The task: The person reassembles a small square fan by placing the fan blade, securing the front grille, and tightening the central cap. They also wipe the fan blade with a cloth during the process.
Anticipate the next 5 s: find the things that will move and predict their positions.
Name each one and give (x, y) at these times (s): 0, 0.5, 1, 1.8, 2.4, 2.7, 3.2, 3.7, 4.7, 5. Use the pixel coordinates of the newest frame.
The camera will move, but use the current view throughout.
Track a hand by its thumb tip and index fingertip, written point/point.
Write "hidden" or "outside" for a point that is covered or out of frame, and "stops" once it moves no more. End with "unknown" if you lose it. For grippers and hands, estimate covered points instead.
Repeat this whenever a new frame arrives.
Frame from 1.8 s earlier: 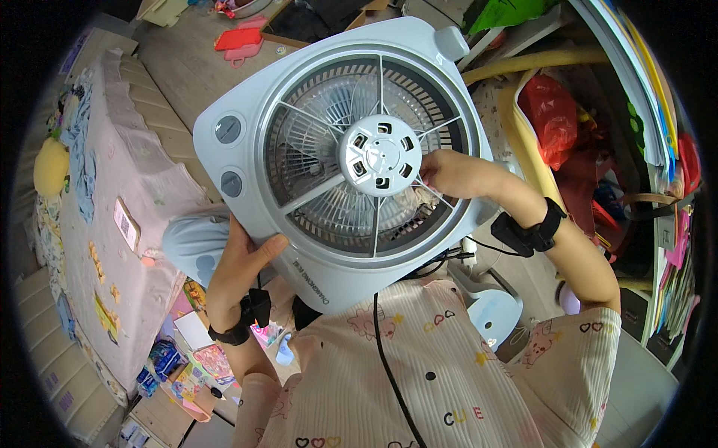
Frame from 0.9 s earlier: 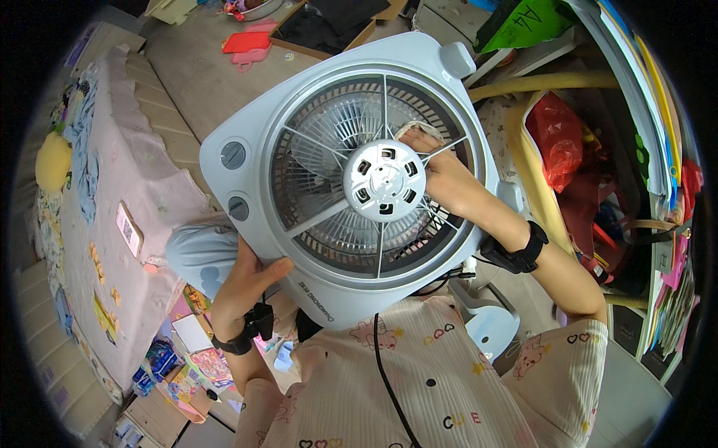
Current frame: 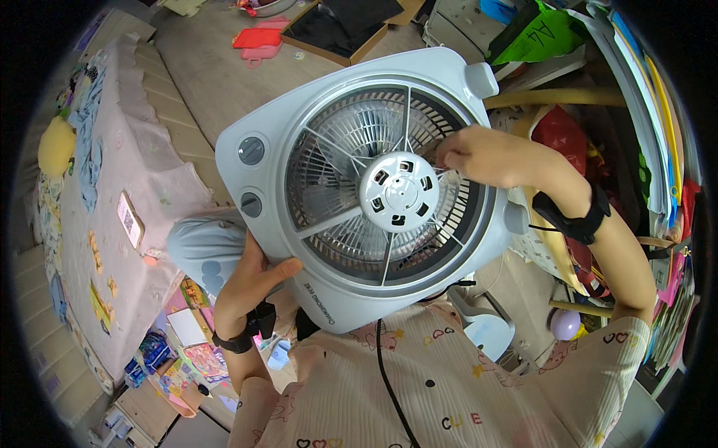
off-white cleaning cloth: (440, 164) (428, 160) (431, 164) (380, 128) (380, 123) (379, 130) (370, 132) (363, 139) (341, 144) (338, 149)
right hand: (451, 160)/(448, 164) (443, 175)/(443, 170) (443, 160)/(428, 160) (421, 148)/(380, 146) (433, 89)/(392, 83) (407, 142)/(414, 136) (389, 146)/(371, 136) (384, 155)/(342, 149) (373, 144)/(379, 139) (373, 148)/(365, 145)

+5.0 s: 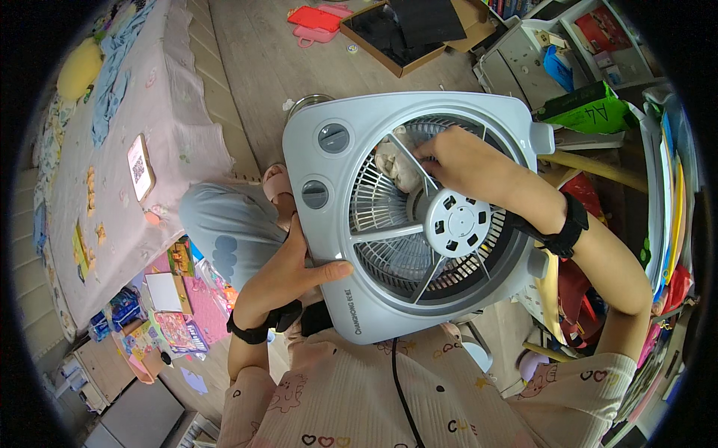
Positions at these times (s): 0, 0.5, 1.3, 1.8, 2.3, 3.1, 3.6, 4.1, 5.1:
off-white cleaning cloth: (398, 159) (387, 174) (383, 182) (387, 183) (378, 197) (379, 201) (379, 201) (379, 200) (382, 237)
left hand: (350, 270)/(320, 197) (351, 271)/(321, 198) (356, 270)/(323, 201) (356, 270)/(324, 203) (353, 271)/(324, 206) (354, 272)/(325, 204) (357, 270)/(327, 203) (361, 274)/(329, 211) (359, 275)/(330, 210)
right hand: (432, 168)/(423, 162) (432, 177)/(402, 178) (417, 166)/(381, 158) (414, 147)/(394, 149) (395, 135)/(388, 180) (389, 135)/(377, 187) (446, 201)/(431, 183) (395, 207)/(386, 193) (377, 234)/(382, 230)

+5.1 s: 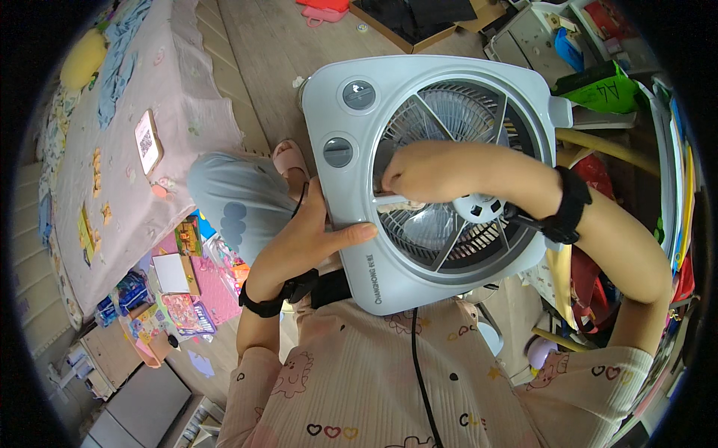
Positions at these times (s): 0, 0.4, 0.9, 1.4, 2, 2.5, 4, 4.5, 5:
light blue square fan: (433, 181) (433, 180) (431, 180) (433, 179) (432, 179) (433, 179) (437, 180) (460, 178) (446, 181)
off-white cleaning cloth: (398, 199) (401, 201) (399, 199) (398, 204) (409, 218) (443, 257) (478, 241) (589, 223) (564, 227)
left hand: (376, 234)/(345, 172) (377, 232)/(343, 171) (376, 230)/(341, 172) (380, 230)/(347, 172) (376, 228)/(344, 171) (375, 227)/(341, 169) (376, 231)/(344, 170) (385, 215)/(367, 161) (370, 206)/(342, 166)
right hand: (393, 195)/(397, 193) (387, 188)/(386, 189) (428, 174)/(413, 168) (423, 255)/(403, 228) (447, 275)/(428, 258) (561, 320)/(509, 284) (502, 265)/(489, 245) (609, 209)/(592, 170) (546, 192)/(561, 185)

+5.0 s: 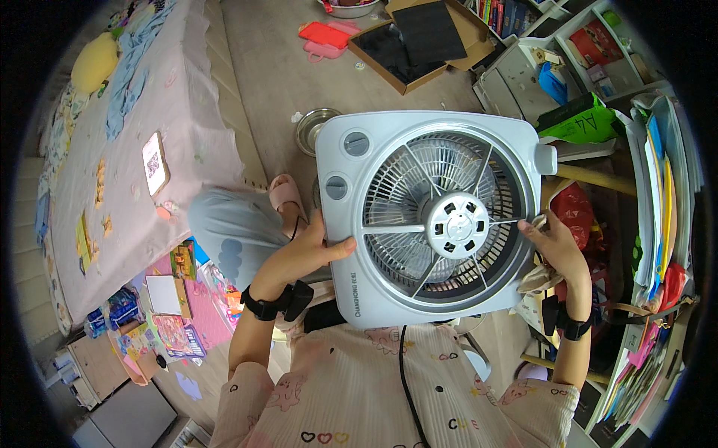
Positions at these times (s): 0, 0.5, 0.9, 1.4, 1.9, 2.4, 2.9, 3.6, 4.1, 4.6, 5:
light blue square fan: (430, 218) (405, 189) (389, 120) (394, 88) (419, 115) (423, 115) (425, 119) stops
off-white cleaning cloth: (541, 255) (547, 213) (516, 129) (473, 113) (447, 125) (456, 137) (436, 102) (325, 129) (325, 141) (328, 146) (326, 151)
left hand: (359, 242)/(335, 204) (333, 216)/(306, 177) (350, 103)/(327, 99) (393, 79)/(363, 73) (432, 116)/(411, 96) (442, 116)/(429, 103) (426, 98)/(416, 104) (310, 133)/(314, 136) (306, 145)/(305, 151) (314, 163)/(317, 170) (312, 156)/(315, 161)
right hand: (522, 224)/(538, 216) (519, 162)/(520, 172) (484, 93)/(488, 103) (440, 88)/(443, 95) (433, 84)/(430, 110) (438, 104)/(441, 122) (435, 77)/(430, 82) (342, 117)/(350, 119) (341, 137)/(345, 136) (336, 164)/(332, 155) (334, 156)/(333, 151)

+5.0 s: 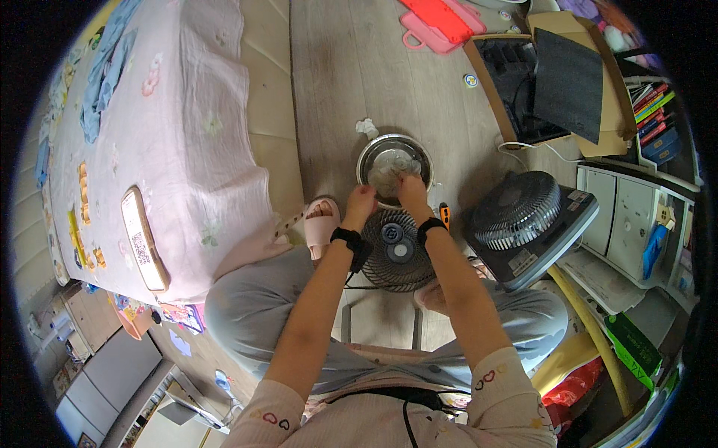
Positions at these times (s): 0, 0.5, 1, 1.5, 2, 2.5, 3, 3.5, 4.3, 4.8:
left hand: (372, 184)/(373, 187) (382, 151)/(400, 159) (388, 153)/(394, 168) (376, 163)/(372, 167) (376, 173)/(377, 171) (388, 172)/(382, 165) (375, 163)/(372, 154) (380, 166)/(384, 166) (377, 143)/(393, 153) (390, 153)/(391, 168)
right hand: (398, 186)/(398, 176) (400, 166)/(387, 167) (397, 168)/(398, 163) (403, 175)/(410, 162) (400, 192)/(402, 180) (395, 164)/(396, 169) (404, 171)/(413, 159) (393, 191)/(392, 183) (390, 160)/(390, 163) (399, 163)/(401, 168)

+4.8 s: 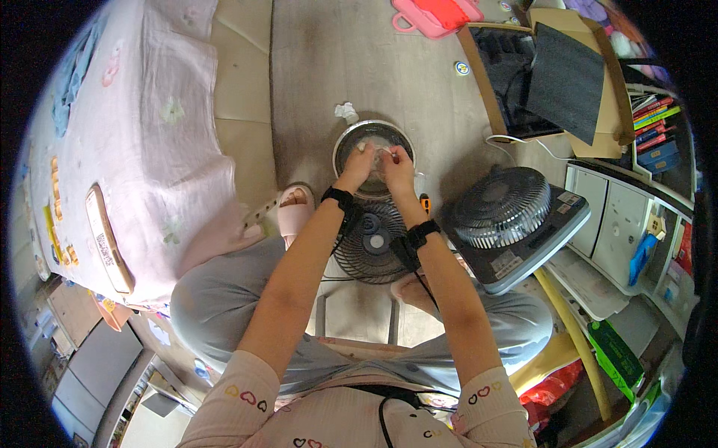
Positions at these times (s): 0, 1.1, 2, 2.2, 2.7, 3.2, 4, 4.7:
left hand: (371, 139)/(372, 155) (360, 138)/(367, 148) (374, 152)/(371, 149) (378, 158)/(366, 145) (362, 148)/(361, 152) (368, 152)/(368, 159) (370, 145)/(376, 153) (369, 135)/(372, 142)
right hand: (380, 150)/(382, 156) (375, 161)/(373, 164) (390, 141)/(366, 144) (390, 144)/(367, 147) (374, 153)/(370, 157) (379, 149)/(374, 159) (377, 143)/(365, 153) (395, 134)/(369, 144)

